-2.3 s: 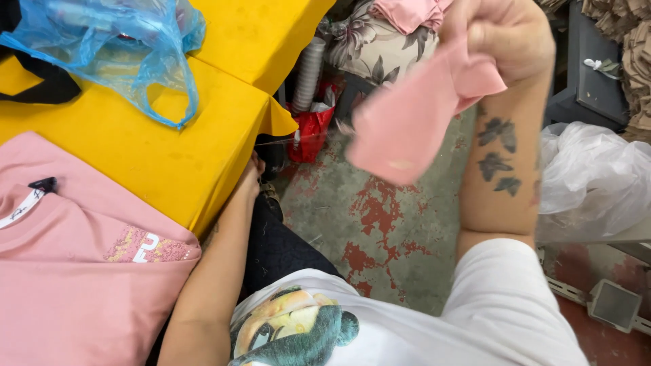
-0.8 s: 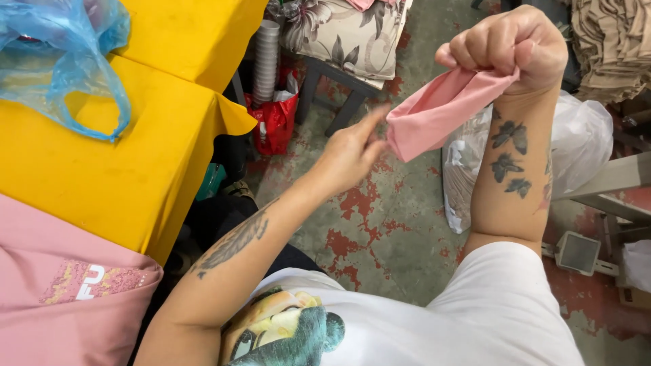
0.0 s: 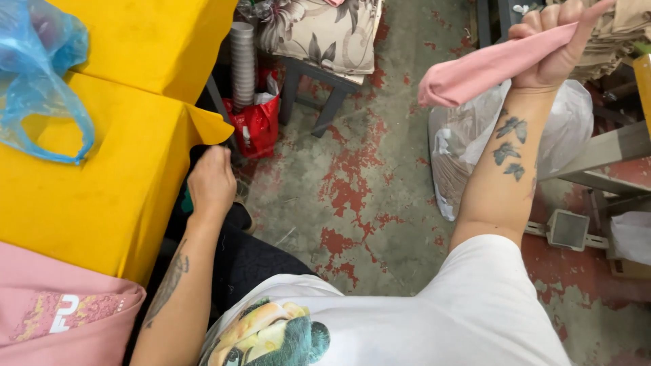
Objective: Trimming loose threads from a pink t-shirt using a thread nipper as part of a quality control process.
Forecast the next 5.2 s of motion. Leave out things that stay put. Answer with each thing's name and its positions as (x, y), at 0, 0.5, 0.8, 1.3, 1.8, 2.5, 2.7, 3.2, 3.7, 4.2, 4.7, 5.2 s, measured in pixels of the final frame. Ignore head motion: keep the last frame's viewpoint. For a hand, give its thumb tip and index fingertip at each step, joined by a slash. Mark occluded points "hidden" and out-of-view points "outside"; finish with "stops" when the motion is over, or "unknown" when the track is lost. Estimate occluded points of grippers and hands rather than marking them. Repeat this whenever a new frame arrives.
small pink fabric piece: (488, 68) (441, 110) (403, 119) (376, 119) (356, 116) (476, 67) (451, 62) (368, 46) (450, 19) (349, 50) (314, 85) (303, 135)
left hand: (227, 155)/(224, 164) (360, 169)/(342, 115) (339, 149)/(349, 158) (290, 114)/(299, 133) (291, 125)/(303, 146) (199, 187)/(194, 169) (240, 193)/(235, 167) (347, 140)/(338, 108) (256, 193)/(255, 181) (295, 200)/(298, 195) (296, 124)/(301, 118) (277, 86)/(282, 108)
right hand: (598, 9)/(561, 34) (545, 26)/(498, 66) (500, 27)/(465, 62) (449, 37)/(428, 73) (396, 49)/(402, 75) (539, 22)/(522, 44) (497, 22)/(502, 36) (431, 14)/outside outside (403, 18)/outside (330, 80)/outside (308, 109)/(316, 24)

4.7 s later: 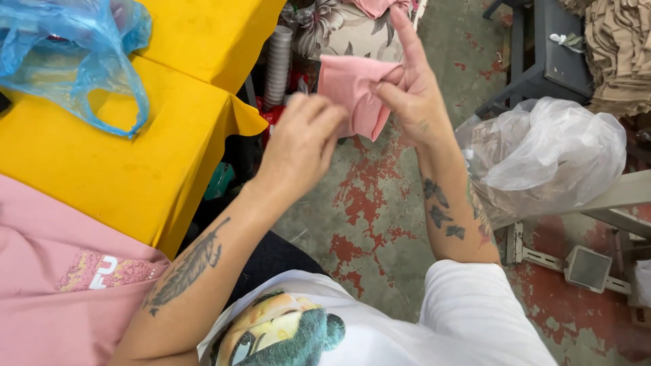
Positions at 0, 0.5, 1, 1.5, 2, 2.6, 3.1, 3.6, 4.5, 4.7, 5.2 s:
small pink fabric piece: (356, 91) (343, 136) (319, 130) (320, 135) (317, 143) (307, 147) (312, 151) (313, 152) (305, 142) (312, 148) (308, 150)
left hand: (335, 126)/(341, 121) (329, 88)/(329, 109) (308, 101)/(311, 100) (307, 116)/(313, 109) (302, 125)/(306, 122) (283, 121)/(283, 118) (294, 130)/(294, 126) (298, 131)/(298, 122) (274, 128)/(274, 121) (293, 129)/(295, 125) (282, 122)/(282, 122)
right hand: (371, 88)/(396, 11) (350, 113)/(369, 35) (331, 105)/(337, 69) (333, 115)/(342, 77) (320, 127)/(339, 86) (314, 133)/(345, 90) (308, 138)/(341, 90) (308, 136)/(343, 90) (323, 124)/(351, 82) (311, 129)/(343, 85) (302, 129)/(340, 84)

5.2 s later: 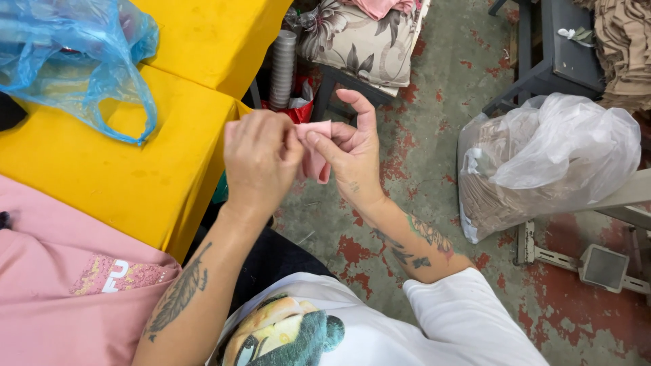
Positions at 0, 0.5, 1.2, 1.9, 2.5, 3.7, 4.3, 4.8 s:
small pink fabric piece: (312, 153) (306, 145) (304, 158) (316, 164) (319, 102) outside outside outside
folded pink t-shirt: (66, 282) (66, 282) (66, 282) (66, 282) (66, 282) outside (335, 71) (161, 142)
left hand: (286, 126)/(286, 126) (301, 146)/(286, 115) (271, 123)/(275, 122) (309, 146)/(301, 109) (247, 118)/(237, 123) outside outside unknown
right hand: (306, 132)/(342, 86) (324, 115)/(343, 81) (314, 140)/(343, 87) (330, 122)/(321, 98) (413, 68)/(409, 73) (160, 342)/outside (343, 152)/(333, 130) unknown

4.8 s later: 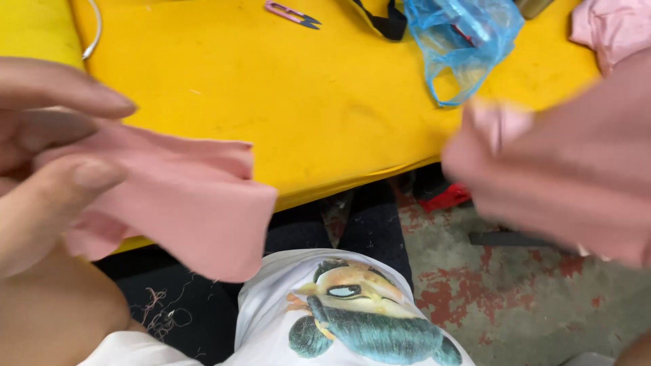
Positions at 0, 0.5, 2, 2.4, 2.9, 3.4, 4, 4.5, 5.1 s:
small pink fabric piece: (178, 198) (76, 217) (265, 50) (264, 129) (273, 109) stops
folded pink t-shirt: (491, 111) outside (265, 121) stops
left hand: (110, 157)/(122, 108) outside/(22, 158) (256, 105)/(253, 117) (213, 105)/(198, 56) (212, 58)/(207, 31) (243, 166)/(241, 155) (290, 157)/(292, 155) (292, 149)/(289, 146) (289, 143)/(310, 123)

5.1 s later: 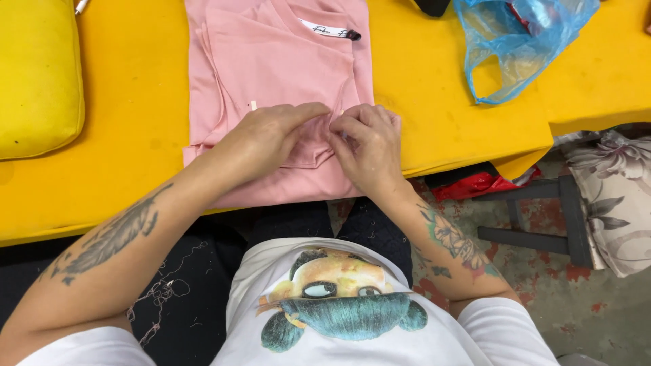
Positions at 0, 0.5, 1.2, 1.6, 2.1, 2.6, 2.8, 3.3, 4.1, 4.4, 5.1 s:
left hand: (302, 132)/(328, 112) (305, 114)/(317, 116) (301, 121)/(311, 126) (292, 116)/(303, 119) (289, 143)/(292, 134) (291, 148)/(289, 147) (302, 143)/(302, 143) (357, 215)/(358, 212) (301, 144)/(300, 147) (299, 135)/(297, 134) (378, 229)/(373, 221)
right hand: (327, 133)/(334, 134) (322, 135)/(325, 133) (320, 156)/(323, 154) (317, 179)/(327, 151) (325, 171)/(329, 149) (326, 172)/(331, 170) (322, 176)/(329, 174) (326, 179)/(334, 176) (315, 180)/(316, 167) (317, 185)/(316, 171) (340, 191)/(339, 176)

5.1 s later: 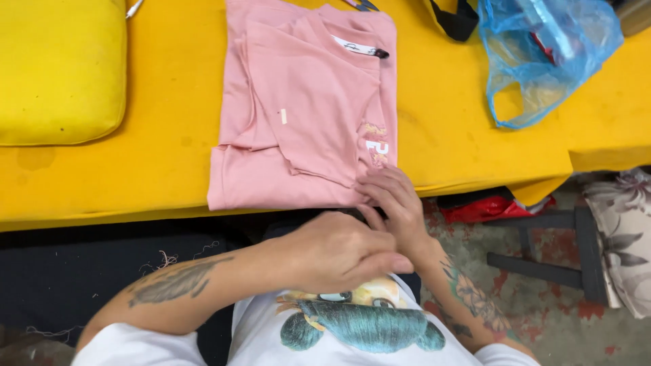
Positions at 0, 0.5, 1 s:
left hand: (396, 240)/(390, 232) (267, 121)/(273, 115) (248, 100)/(249, 96)
right hand: (358, 201)/(358, 186) (279, 154)/(276, 114) (281, 161)/(276, 125)

